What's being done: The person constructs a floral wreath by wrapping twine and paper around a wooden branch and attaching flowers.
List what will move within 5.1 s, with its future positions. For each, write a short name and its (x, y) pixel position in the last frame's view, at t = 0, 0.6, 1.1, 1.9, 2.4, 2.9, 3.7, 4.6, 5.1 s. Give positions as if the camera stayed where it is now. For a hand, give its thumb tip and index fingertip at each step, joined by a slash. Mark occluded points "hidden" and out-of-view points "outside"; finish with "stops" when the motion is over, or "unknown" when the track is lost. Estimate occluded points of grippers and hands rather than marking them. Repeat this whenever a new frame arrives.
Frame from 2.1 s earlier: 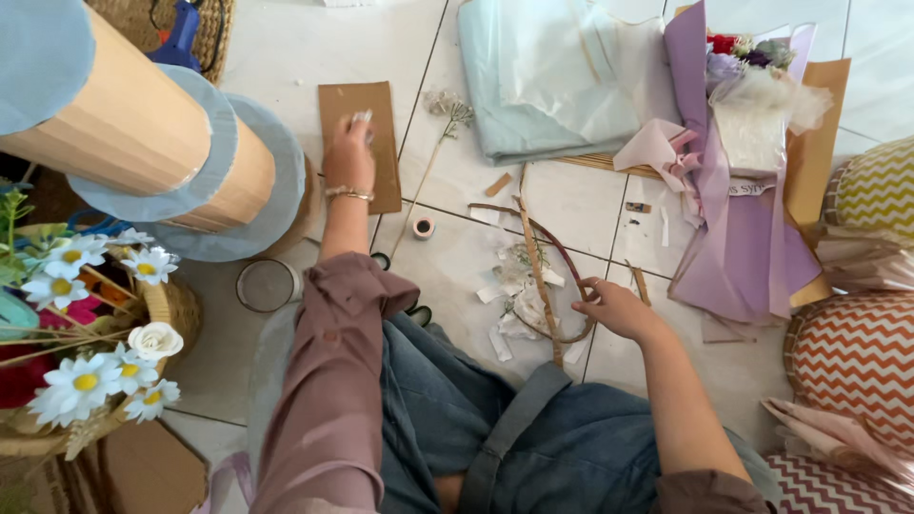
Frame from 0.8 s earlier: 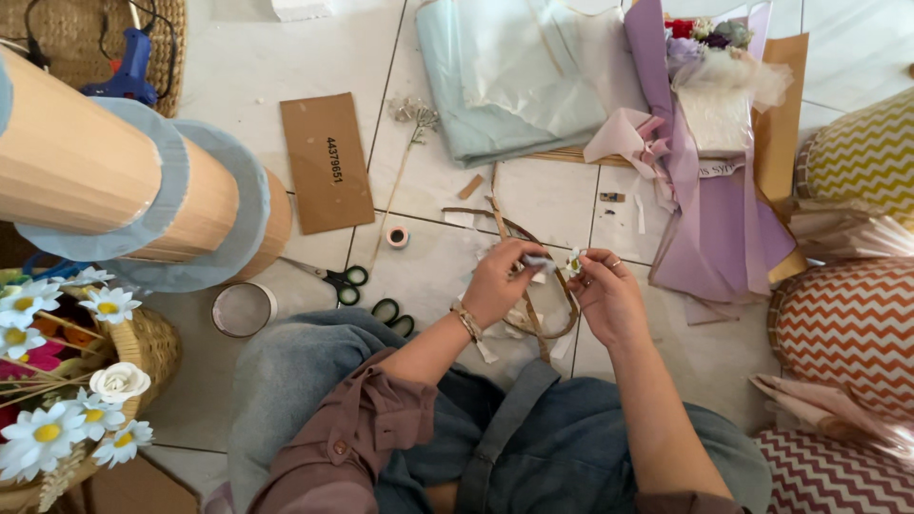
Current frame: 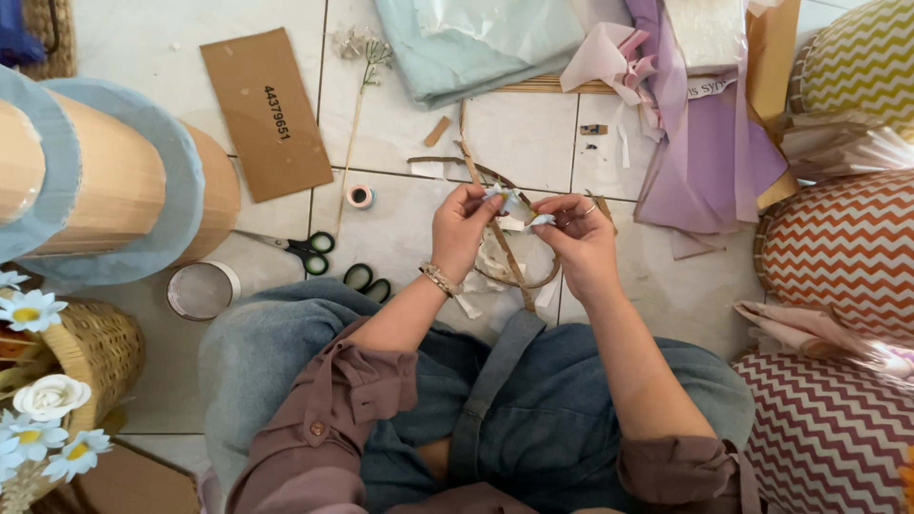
small blue daisy sprig: (517, 207) (521, 210) (521, 209) (280, 192) (301, 147) stops
long tan bendable strip: (503, 246) (503, 246) (503, 246) (503, 246) (483, 216) (514, 180) (467, 198) (517, 202) (541, 191)
left hand: (500, 197)/(493, 195) (514, 208)/(511, 190) (519, 220)/(499, 186) (286, 191)/(270, 185) (419, 178)/(417, 153) (430, 172)/(423, 146) (400, 170)/(390, 134) (456, 211)/(436, 170) (465, 206)/(470, 190)
right hand: (531, 228)/(544, 211) (525, 228)/(535, 204) (530, 223)/(544, 207) (498, 280)/(507, 253) (486, 276)/(493, 253) (499, 235)/(505, 233) (512, 239)/(541, 214) (594, 202)/(594, 194) (632, 196)/(625, 195)

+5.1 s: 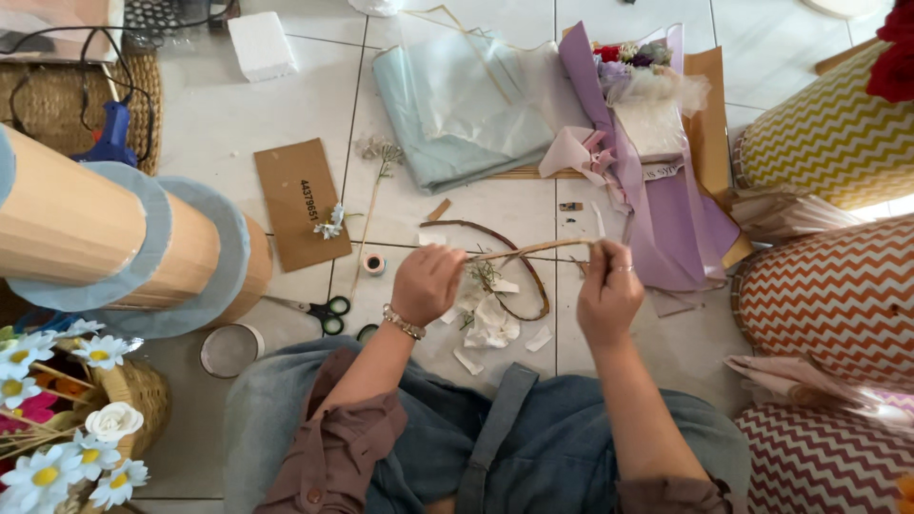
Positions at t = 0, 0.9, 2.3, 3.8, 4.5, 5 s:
long tan bendable strip: (526, 250) (508, 257) (430, 268) (464, 309) (468, 305) (490, 312)
left hand: (465, 267)/(469, 255) (423, 243)/(437, 234) (417, 222)/(421, 219) (486, 275)/(482, 253) (470, 262)/(463, 252) (483, 269)/(474, 258)
right hand: (599, 251)/(594, 251) (577, 267)/(579, 254) (460, 335)/(464, 318) (491, 295)/(493, 287) (493, 289)/(497, 274) (492, 296)/(493, 295)

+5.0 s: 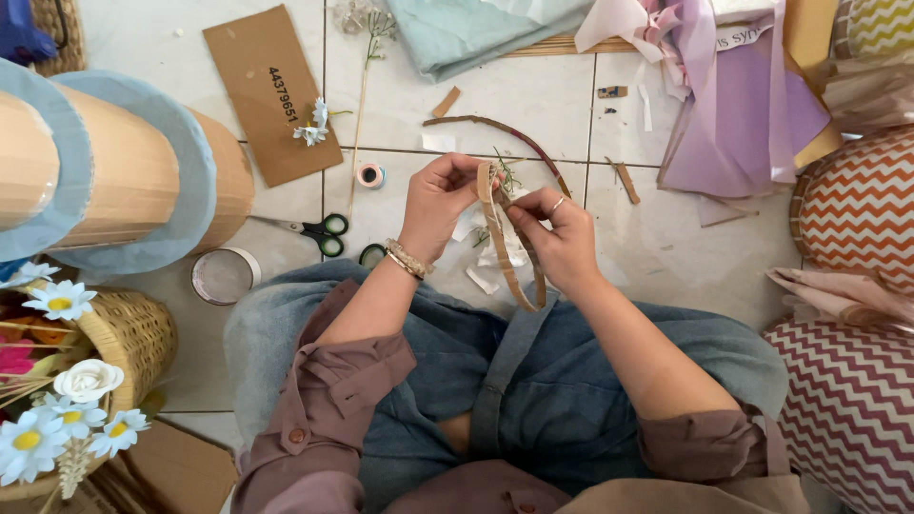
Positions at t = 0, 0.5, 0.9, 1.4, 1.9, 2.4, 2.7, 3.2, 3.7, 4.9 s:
long tan bendable strip: (510, 240) (492, 218) (501, 218) (539, 228) (555, 220) (559, 218) (540, 173) (489, 195) (454, 184) (508, 190)
left hand: (502, 179)/(491, 164) (482, 159)/(473, 145) (469, 150)/(459, 141) (533, 233)/(529, 224) (520, 264)/(523, 260) (518, 254)/(527, 248) (499, 201)/(506, 190) (444, 146)/(443, 129) (423, 127)/(416, 115) (505, 186)/(497, 192)
right hand: (512, 210)/(513, 209) (515, 201)/(509, 184) (543, 184)/(540, 165) (572, 167)/(570, 157) (591, 171)/(587, 158) (599, 175)/(587, 162) (621, 181)/(603, 168) (540, 275)/(512, 249) (498, 259)/(484, 251) (512, 216)/(521, 192)

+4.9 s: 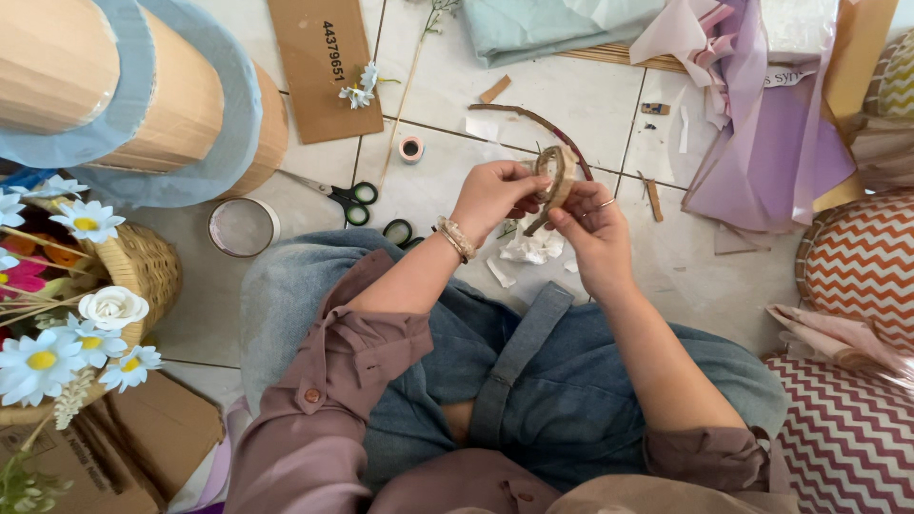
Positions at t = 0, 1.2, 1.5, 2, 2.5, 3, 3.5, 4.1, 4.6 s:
long tan bendable strip: (551, 186) (579, 175) (574, 193) (535, 225) (516, 257) (507, 236) (500, 240) (508, 224) (513, 233)
left hand: (549, 181)/(538, 186) (583, 221)/(566, 181) (582, 219)/(561, 202) (513, 212)/(509, 232) (490, 248)/(501, 226) (482, 235)/(497, 230) (497, 243)/(493, 208) (491, 221)/(496, 202) (500, 242)/(493, 233)
right hand: (552, 212)/(565, 190) (597, 184)/(596, 180) (598, 183)/(597, 186) (540, 231)/(549, 240) (516, 249)/(554, 266) (538, 227)/(522, 232) (520, 249)/(515, 251) (537, 239)/(525, 237) (541, 235)/(533, 224)

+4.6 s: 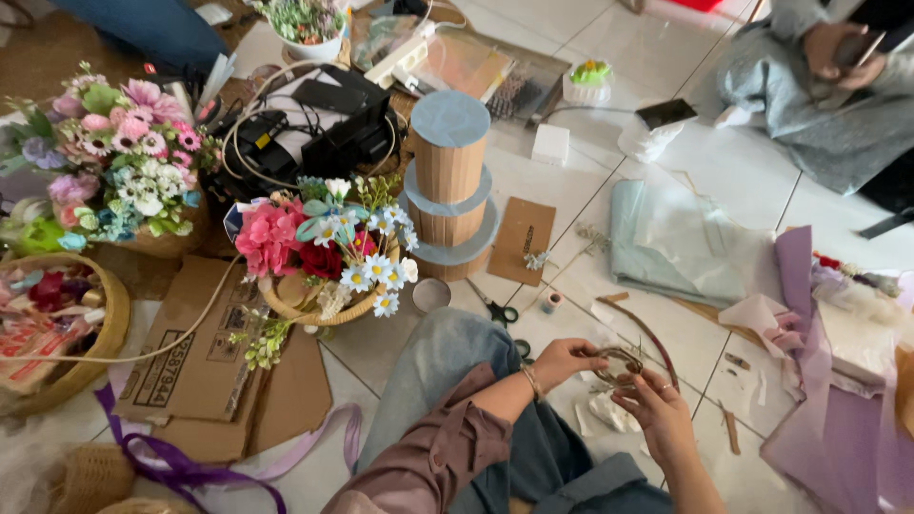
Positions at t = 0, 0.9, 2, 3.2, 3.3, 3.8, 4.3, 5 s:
long tan bendable strip: (617, 366) (621, 366) (600, 400) (591, 342) (585, 336) (596, 371) (612, 379) (652, 380)
left hand: (608, 362)/(602, 359) (607, 357)/(608, 359) (609, 382)/(587, 387) (589, 340)/(589, 342) (590, 338)/(586, 338) (610, 380)/(603, 353) (605, 396)/(638, 363) (582, 264)/(581, 258)
right hand: (637, 375)/(632, 370) (642, 376)/(631, 374) (605, 390)/(611, 392) (621, 373)/(650, 352) (624, 385)/(641, 361) outside (828, 376)/(799, 372) (645, 361)/(650, 377)

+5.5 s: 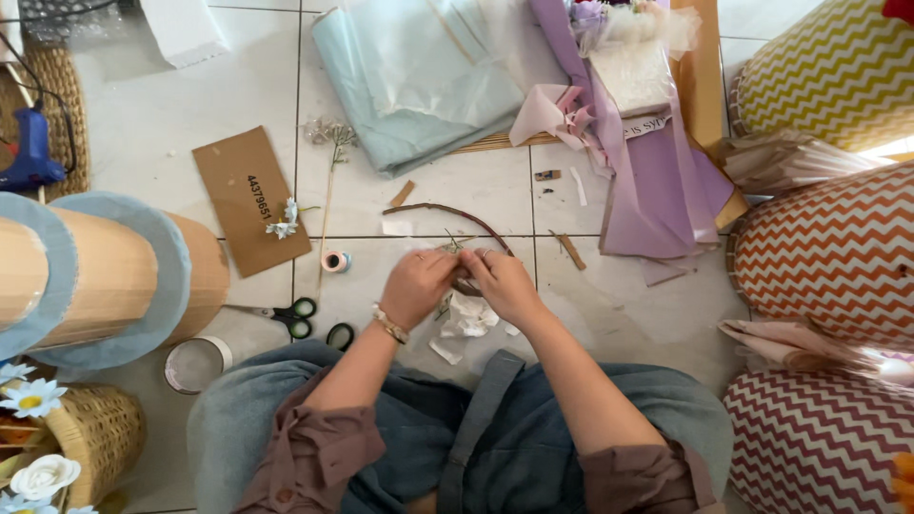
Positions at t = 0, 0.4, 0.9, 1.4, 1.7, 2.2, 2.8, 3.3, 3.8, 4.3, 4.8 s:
long tan bendable strip: (468, 278) (467, 273) (461, 263) (470, 269) (458, 252) (458, 278) (464, 275) (405, 246) (425, 272) stops
short brown strip scrap: (571, 251) (571, 251) (571, 251) (571, 251) (571, 251) (571, 251) (571, 251) (558, 250) (459, 272) stops
thin short wooden stick: hidden hidden (459, 240) (440, 239) (427, 239) (433, 240) (464, 210) stops
left hand: (464, 275)/(462, 262) (456, 262)/(455, 256) (442, 247)/(443, 243) (421, 238)/(422, 235) (406, 230)/(410, 221) (400, 230)/(408, 227) (459, 272)/(450, 227) (396, 241)/(398, 220) (421, 270)/(423, 255) (432, 275)/(427, 240) (432, 289)/(425, 256)
right hand: (460, 250)/(464, 269) (461, 255)/(470, 263) (471, 253)/(468, 254) (455, 264)/(457, 250) (461, 261)/(463, 234) (456, 268)/(452, 262) (478, 253)/(470, 243) (561, 266)/(568, 247) (504, 268)/(504, 253) (496, 276)/(504, 257) (544, 212)/(572, 191)

